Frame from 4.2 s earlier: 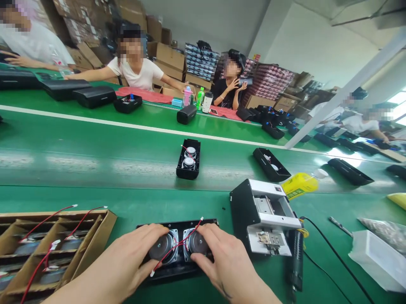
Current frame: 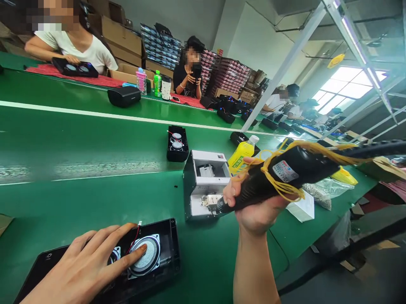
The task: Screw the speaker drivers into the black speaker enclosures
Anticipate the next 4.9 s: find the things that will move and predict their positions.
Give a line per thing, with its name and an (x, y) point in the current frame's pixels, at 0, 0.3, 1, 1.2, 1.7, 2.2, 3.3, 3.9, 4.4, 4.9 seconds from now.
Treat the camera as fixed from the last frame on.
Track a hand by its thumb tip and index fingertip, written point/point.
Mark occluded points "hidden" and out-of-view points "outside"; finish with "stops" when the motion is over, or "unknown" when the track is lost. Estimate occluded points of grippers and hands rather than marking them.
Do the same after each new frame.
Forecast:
black electric screwdriver with yellow bands: (279, 176) (294, 195) (213, 171) (202, 172) (193, 174) (189, 172) (167, 193) (290, 174) (285, 180) (254, 196)
black speaker enclosure: hidden (106, 282) (111, 282) (111, 284) (111, 282) (110, 282) (108, 283) (115, 278) (119, 275) (131, 281)
round silver speaker driver with red wire: hidden (144, 266) (147, 267) (148, 267) (147, 267) (147, 267) (146, 267) (149, 266) (151, 265) (155, 265)
right hand: (302, 191)/(244, 162) (336, 212)/(258, 169) (221, 188)/(177, 206) (202, 187)/(172, 208) (201, 190)/(169, 199) (194, 192)/(167, 196) (168, 220)/(144, 222) (324, 187)/(251, 164) (316, 201)/(242, 168) unknown

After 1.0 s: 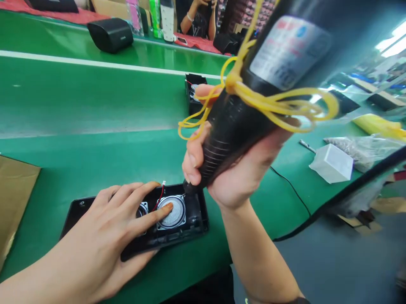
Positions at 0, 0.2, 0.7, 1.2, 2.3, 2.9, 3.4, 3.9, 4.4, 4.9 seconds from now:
black electric screwdriver with yellow bands: (254, 101) (236, 110) (224, 113) (221, 107) (187, 133) hidden outside hidden hidden (131, 109)
black speaker enclosure: (140, 221) (140, 223) (139, 221) (139, 221) (138, 222) (144, 218) (148, 216) (158, 221) (158, 219) (155, 220)
round silver speaker driver with red wire: (171, 212) (174, 212) (174, 212) (175, 212) (172, 211) (169, 212) (167, 213) (163, 216) (161, 215) (159, 216)

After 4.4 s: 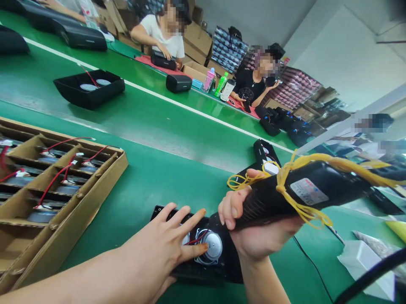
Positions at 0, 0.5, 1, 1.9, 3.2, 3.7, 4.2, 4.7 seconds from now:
black electric screwdriver with yellow bands: (289, 193) (276, 191) (267, 198) outside outside (302, 196) (261, 185) (253, 188)
black speaker enclosure: (197, 247) (195, 247) (194, 246) hidden (181, 242) (182, 248) stops
round silver speaker driver with red wire: (185, 240) (185, 240) (185, 240) (185, 240) (176, 240) stops
right hand: (328, 215)/(252, 173) (306, 208)/(239, 172) (290, 214)/(229, 192) outside/(403, 205) unknown

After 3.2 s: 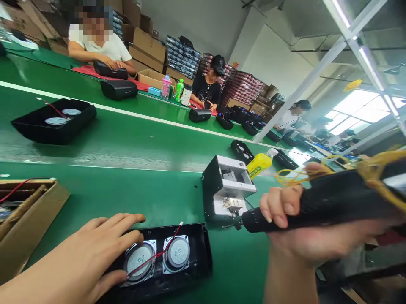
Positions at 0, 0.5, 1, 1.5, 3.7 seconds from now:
black electric screwdriver with yellow bands: (336, 198) (210, 185) (191, 183) (186, 187) (319, 195)
left hand: (119, 258)/(140, 244) (124, 272)/(145, 247) (126, 267)/(139, 256) (123, 267)/(139, 255) unknown
right hand: outside/(309, 173) (237, 189)/(182, 169) (213, 187)/(167, 189) (197, 198)/(157, 190) (371, 211)/(284, 174)

